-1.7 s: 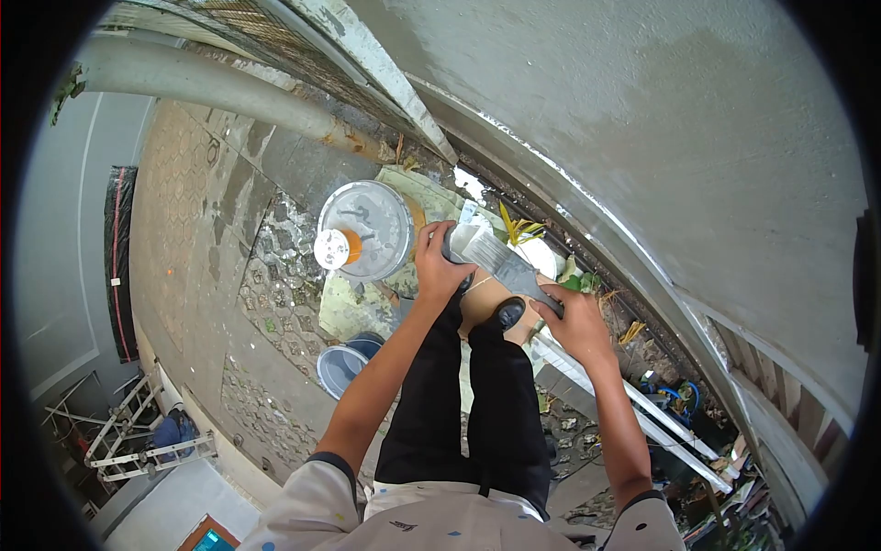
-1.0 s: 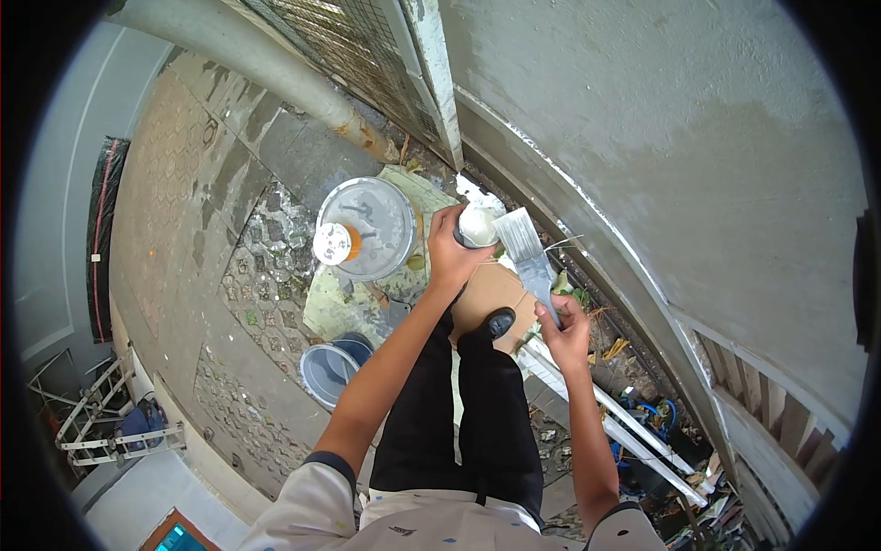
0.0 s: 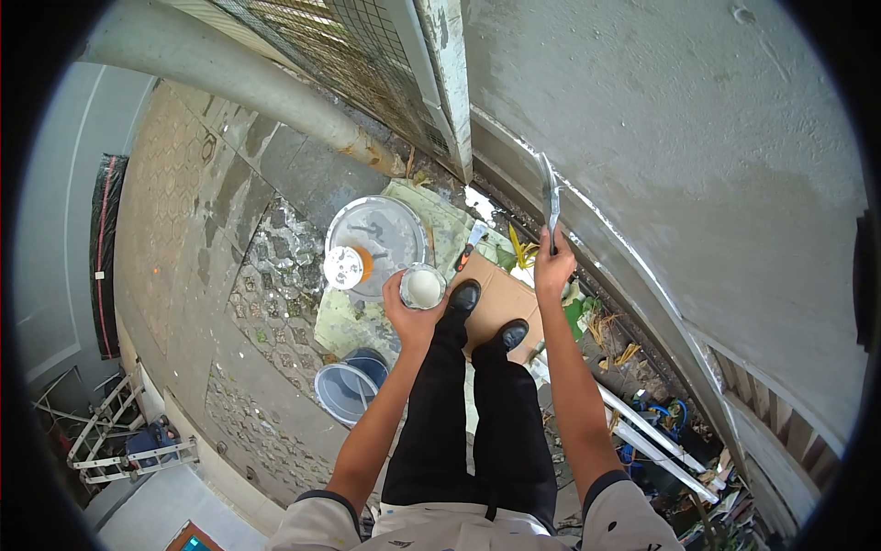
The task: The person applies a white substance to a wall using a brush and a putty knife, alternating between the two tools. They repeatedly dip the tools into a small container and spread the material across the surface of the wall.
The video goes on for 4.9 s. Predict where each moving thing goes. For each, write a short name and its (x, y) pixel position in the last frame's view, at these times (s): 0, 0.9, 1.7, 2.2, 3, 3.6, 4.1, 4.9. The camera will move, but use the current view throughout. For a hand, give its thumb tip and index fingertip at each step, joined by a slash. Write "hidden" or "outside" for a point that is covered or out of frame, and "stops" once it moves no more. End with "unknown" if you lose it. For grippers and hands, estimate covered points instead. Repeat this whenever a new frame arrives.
small cut plastic paint container: (423, 287) hidden (430, 284) (439, 291) (582, 326) (572, 323) (556, 306) (523, 235)
wide gray paintbrush: (552, 202) (543, 216) (530, 218) (570, 246) (638, 371) (609, 341) (586, 310) (565, 248)
right hand: (545, 229)/(556, 221) (543, 240)/(545, 241) (535, 246)/(540, 241) (564, 274)/(567, 275) (619, 386)/(620, 381) (597, 359)/(599, 356) (582, 329)/(586, 323) (565, 272)/(561, 272)

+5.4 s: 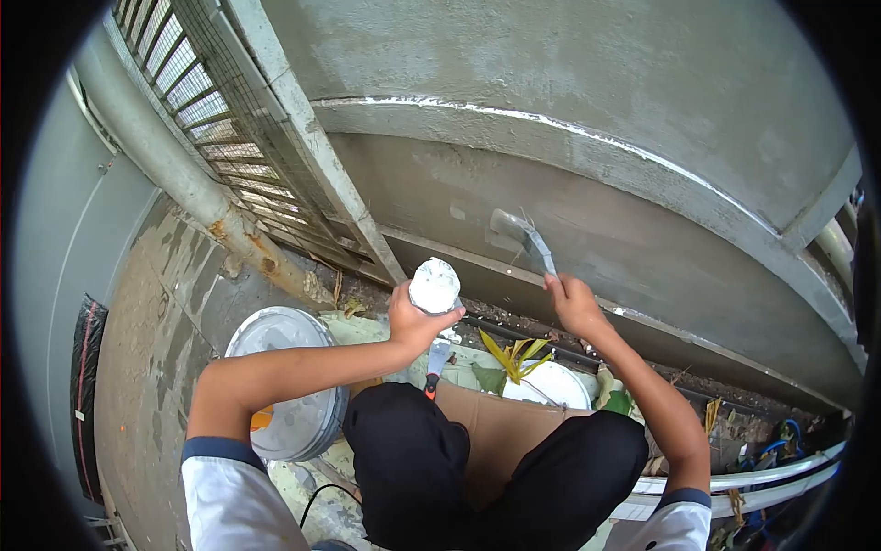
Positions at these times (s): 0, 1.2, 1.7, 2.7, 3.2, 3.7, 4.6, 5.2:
small cut plastic paint container: (435, 289) (454, 251) (478, 282) (468, 254) (414, 248) (420, 239) (428, 240) (403, 235)
wide gray paintbrush: (533, 241) (566, 269) (540, 294) (522, 275) (505, 243) (582, 281) (576, 311) (533, 265)
left hand: (457, 310)/(422, 284) (463, 275)/(435, 236) (472, 302)/(476, 259) (476, 282)/(452, 244) (441, 260)/(402, 253) (447, 250)/(406, 244) (455, 253)/(414, 242) (433, 246)/(386, 242)
right hand: (548, 276)/(549, 291) (596, 283)/(603, 295) (570, 305)/(579, 307) (549, 302)/(558, 284) (523, 280)/(521, 284) (591, 321)/(588, 329) (598, 340)/(596, 352) (543, 293)/(549, 294)

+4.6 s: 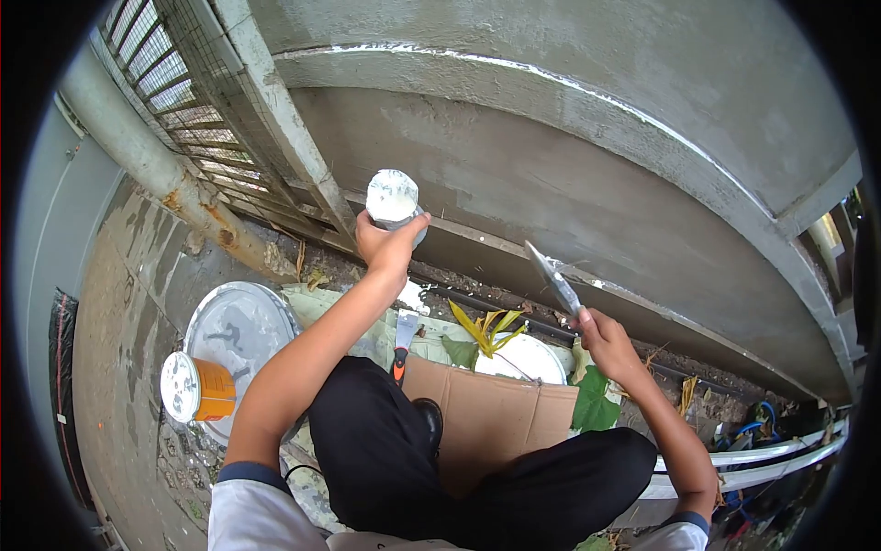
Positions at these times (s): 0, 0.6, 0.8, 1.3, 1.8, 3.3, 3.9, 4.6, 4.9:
small cut plastic paint container: (395, 204) (369, 198) (377, 196) (372, 195) (382, 191) (405, 187) (388, 189) (390, 189) (403, 187)
wide gray paintbrush: (556, 282) (509, 232) (557, 265) (457, 215) (499, 272) (566, 281) (529, 262) (528, 254) (582, 286)
left hand: (425, 217)/(381, 206) (400, 209)/(350, 206) (409, 205)/(361, 199) (406, 204)/(367, 196) (418, 201)/(376, 191) (441, 200)/(400, 183) (425, 202)/(384, 186) (426, 204)/(386, 186) (441, 203)/(399, 183)
right hand: (581, 314)/(577, 326) (520, 262)/(526, 264) (566, 301)/(567, 311) (472, 242)/(471, 257) (517, 303)/(519, 315) (578, 314)/(572, 326) (544, 289)/(542, 301) (541, 282)/(545, 292) (591, 322)/(590, 326)

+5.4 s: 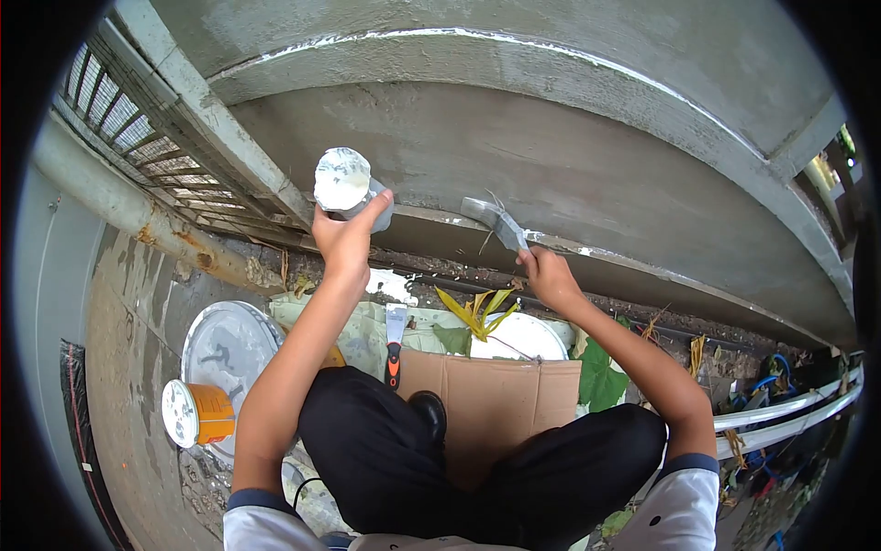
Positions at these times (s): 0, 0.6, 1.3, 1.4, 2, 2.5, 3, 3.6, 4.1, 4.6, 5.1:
small cut plastic paint container: (348, 185) (361, 183) (355, 183) (354, 183) (357, 183) (365, 181) (354, 184) (368, 178) (440, 211) (473, 264) (502, 297)
wide gray paintbrush: (504, 226) (649, 292) (546, 222) (572, 228) (537, 217) (640, 280) (622, 249) (589, 252) (701, 287) (535, 211) (729, 299)
right hand: (521, 250)/(522, 265) (655, 328)/(646, 334) (570, 244)/(577, 247) (597, 253)/(604, 254) (560, 242)/(573, 245) (651, 308)/(657, 310) (637, 274)/(644, 277) (613, 276)/(624, 277) (707, 311)/(713, 318) (564, 233)/(583, 239) (730, 327)/(731, 336)

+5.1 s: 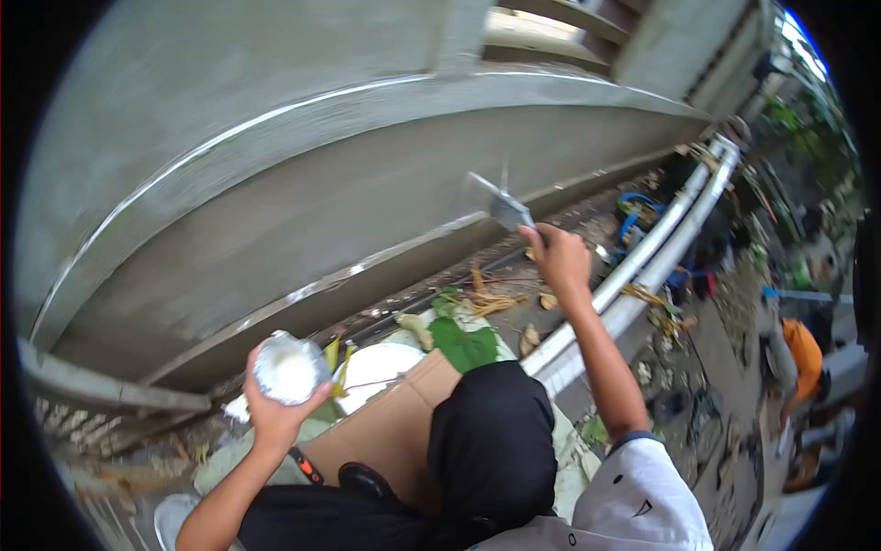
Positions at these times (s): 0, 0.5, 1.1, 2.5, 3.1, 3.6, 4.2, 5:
small cut plastic paint container: (290, 369) (328, 350) (319, 341) (295, 364) (313, 365) (305, 364) (308, 362) (235, 353)
wide gray paintbrush: (505, 207) (508, 235) (559, 185) (598, 150) (432, 243) (574, 177) (454, 247) (281, 310)
left hand: (325, 388)/(275, 347) (348, 385)/(319, 340) (349, 361)/(311, 320) (320, 388)/(276, 335) (346, 387)/(302, 340) (338, 385)/(294, 340) (344, 384)/(299, 338) (253, 374)/(216, 349)
right hand: (522, 228)/(534, 232) (522, 264)/(519, 268) (557, 216)/(566, 200) (598, 170)/(596, 180) (464, 266)/(462, 258) (584, 198)/(587, 200) (476, 279)/(477, 274) (315, 288)/(329, 282)

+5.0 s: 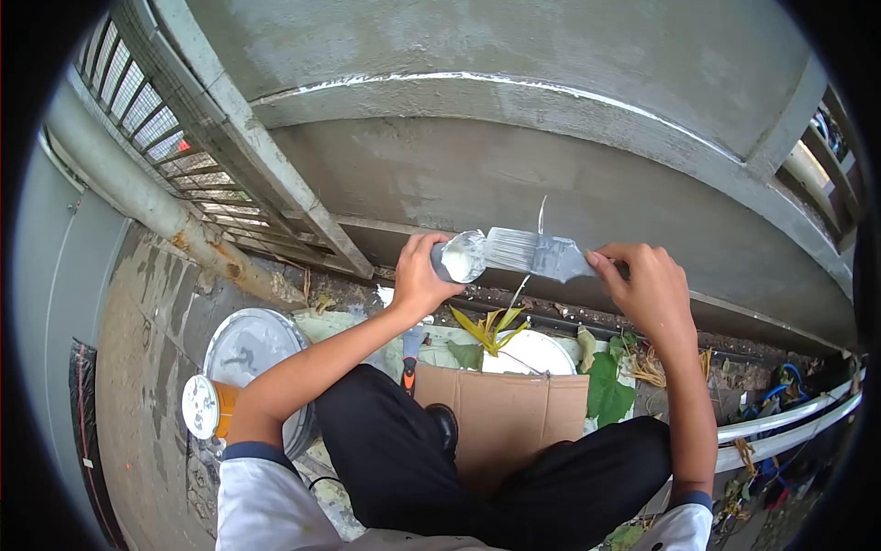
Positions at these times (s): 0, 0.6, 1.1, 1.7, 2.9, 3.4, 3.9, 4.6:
small cut plastic paint container: (458, 258) (474, 270) (476, 252) (445, 226) (426, 229) (433, 235) (456, 233) (453, 236)
wide gray paintbrush: (551, 256) (529, 281) (538, 266) (559, 195) (657, 258) (502, 194) (682, 277) (702, 268)
left hand: (459, 284)/(444, 243) (473, 290)/(472, 247) (477, 280)/(464, 238) (469, 250)/(433, 227) (454, 247)/(415, 232) (460, 253)/(422, 235) (483, 254)/(444, 233) (481, 255)/(443, 236)
right hand: (595, 261)/(601, 264) (562, 280)/(570, 281) (574, 269)/(586, 274) (588, 234)/(607, 236) (679, 297)/(677, 292) (545, 225)/(547, 222) (701, 318)/(700, 310) (716, 310)/(718, 302)

